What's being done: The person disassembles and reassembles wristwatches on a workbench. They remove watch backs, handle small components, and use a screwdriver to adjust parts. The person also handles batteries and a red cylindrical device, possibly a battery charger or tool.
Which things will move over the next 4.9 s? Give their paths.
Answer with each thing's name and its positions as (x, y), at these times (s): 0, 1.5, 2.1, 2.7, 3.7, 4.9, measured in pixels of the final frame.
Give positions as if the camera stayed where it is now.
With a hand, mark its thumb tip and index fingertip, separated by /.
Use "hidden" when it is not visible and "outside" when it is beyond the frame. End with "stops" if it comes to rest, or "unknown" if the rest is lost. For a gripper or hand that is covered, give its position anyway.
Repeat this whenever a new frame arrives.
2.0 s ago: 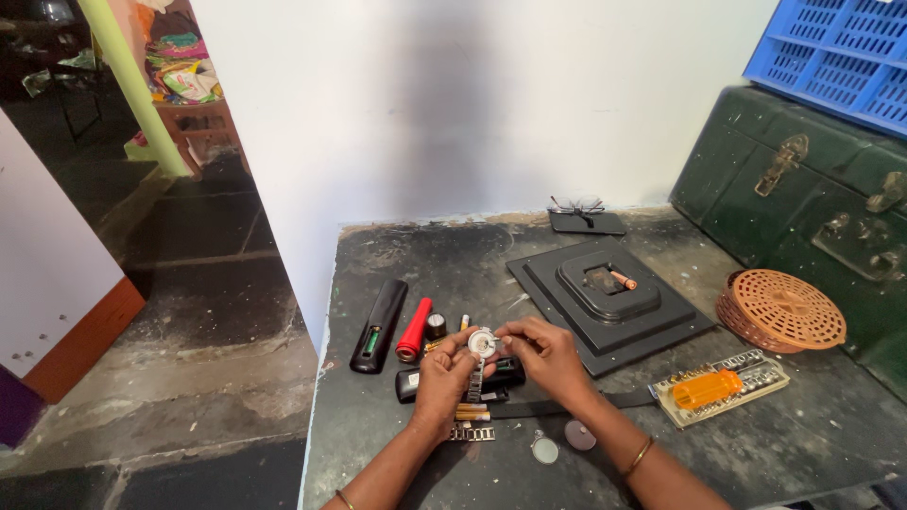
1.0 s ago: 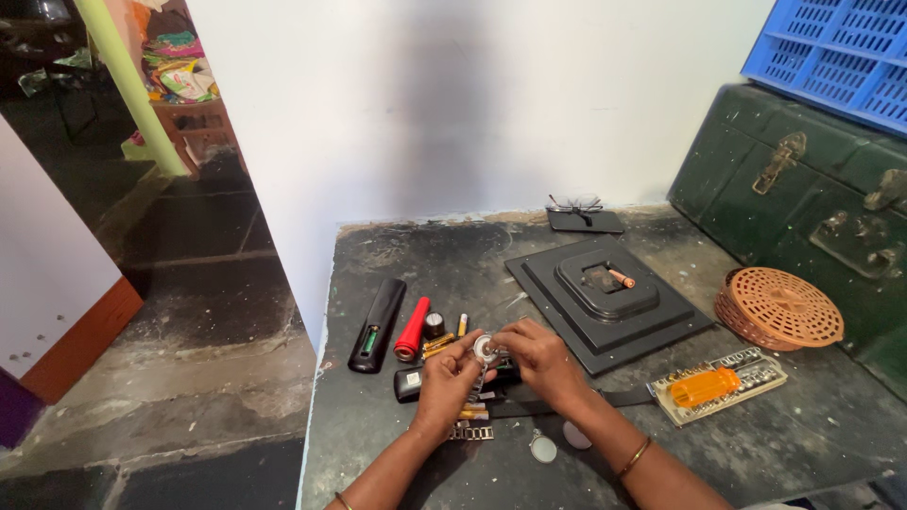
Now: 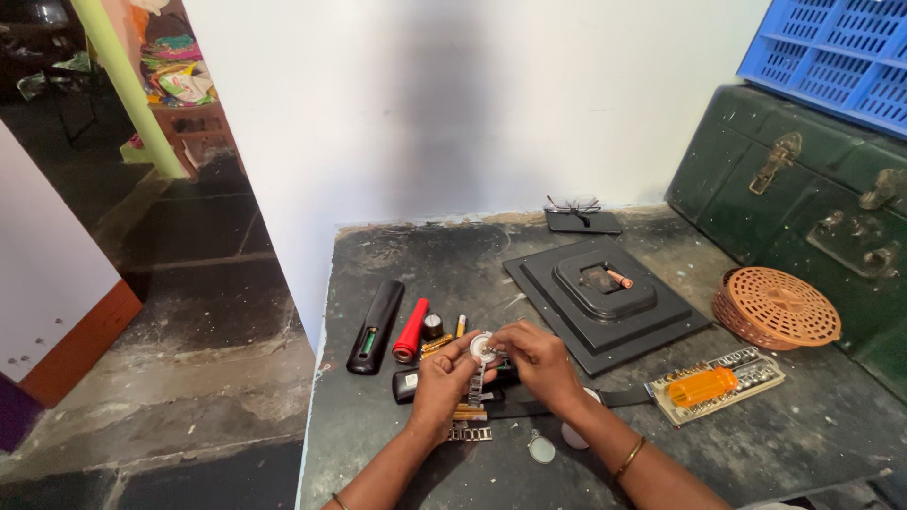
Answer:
silver wristwatch with white dial and metal link band: (483, 348) (513, 366) (552, 413) (560, 428) stops
left hand: (478, 357)/(482, 332) (508, 380)/(510, 349) (552, 436)/(536, 412) (566, 478)/(575, 476) (437, 339)/(436, 330) (419, 339)/(417, 332)
right hand: (506, 345)/(494, 338) (520, 325)/(532, 351) (546, 376)/(559, 381) (556, 396)/(571, 389) (574, 361)/(566, 355) (574, 375)/(570, 362)

